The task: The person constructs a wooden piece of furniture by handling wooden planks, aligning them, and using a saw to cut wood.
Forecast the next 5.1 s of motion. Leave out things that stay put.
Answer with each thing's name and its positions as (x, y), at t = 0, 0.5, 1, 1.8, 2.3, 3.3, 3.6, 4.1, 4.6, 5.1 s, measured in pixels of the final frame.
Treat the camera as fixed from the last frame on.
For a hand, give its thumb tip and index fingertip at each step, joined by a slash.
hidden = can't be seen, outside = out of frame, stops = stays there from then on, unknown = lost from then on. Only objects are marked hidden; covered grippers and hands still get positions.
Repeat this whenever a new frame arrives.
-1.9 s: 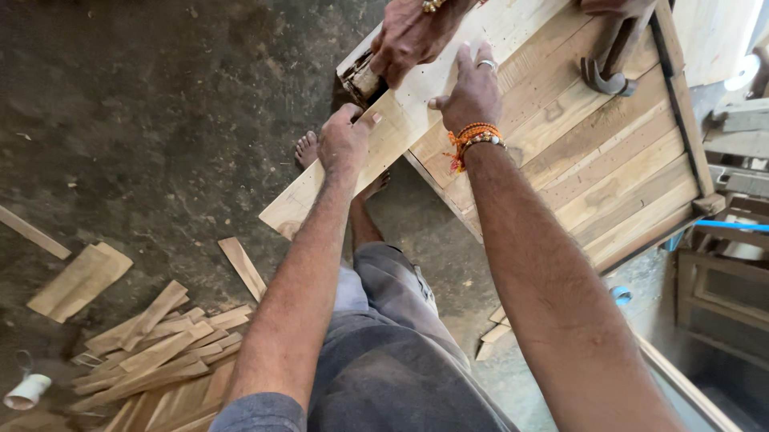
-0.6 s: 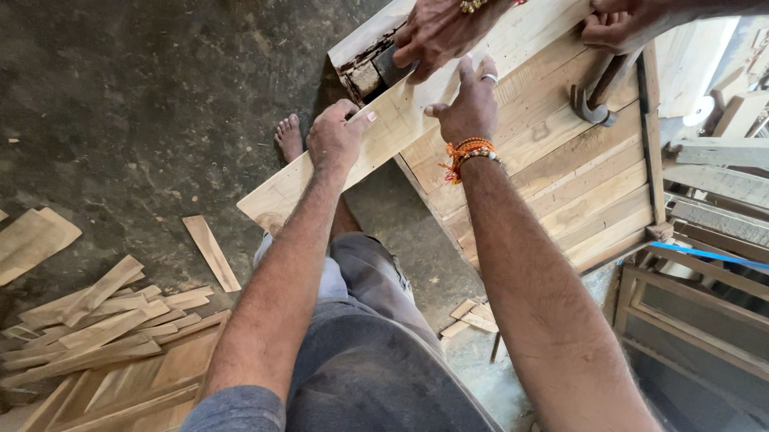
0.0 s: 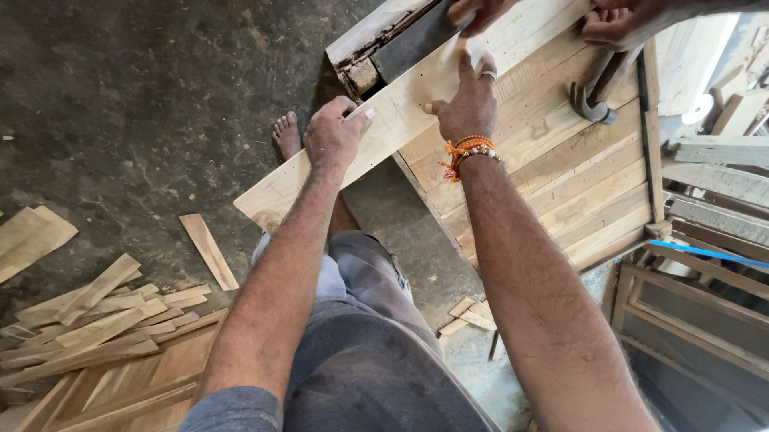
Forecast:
right hand: (417, 102)/(466, 36) (416, 100)/(468, 35) (417, 101)/(467, 34) (419, 100)/(464, 42) (421, 101)/(460, 51) (419, 107)/(469, 40) stops

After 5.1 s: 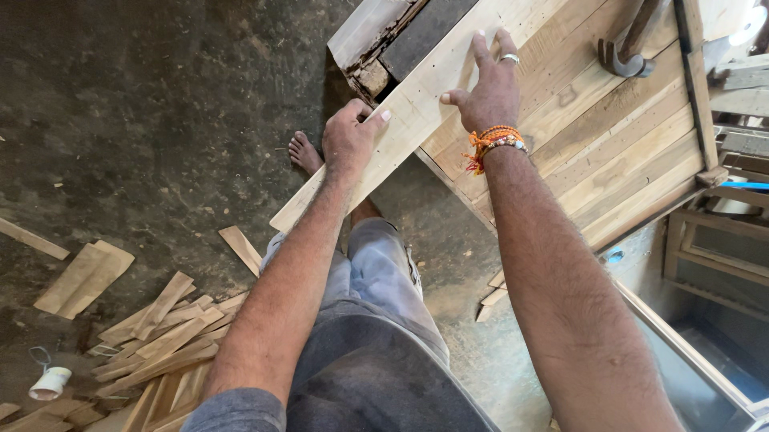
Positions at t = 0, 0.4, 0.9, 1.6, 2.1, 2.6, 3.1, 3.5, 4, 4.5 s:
long pale wooden plank: (422, 100) (422, 99) (423, 98) (423, 99) (424, 100) (420, 98) (425, 92) stops
left hand: (394, 106)/(375, 111) (393, 106)/(375, 112) (394, 105)/(376, 109) (395, 106)/(377, 113) (395, 106)/(377, 112) (391, 105)/(373, 109) (392, 104)/(381, 80) (392, 102)/(381, 83) (390, 103)/(370, 101) (387, 101)/(371, 104)

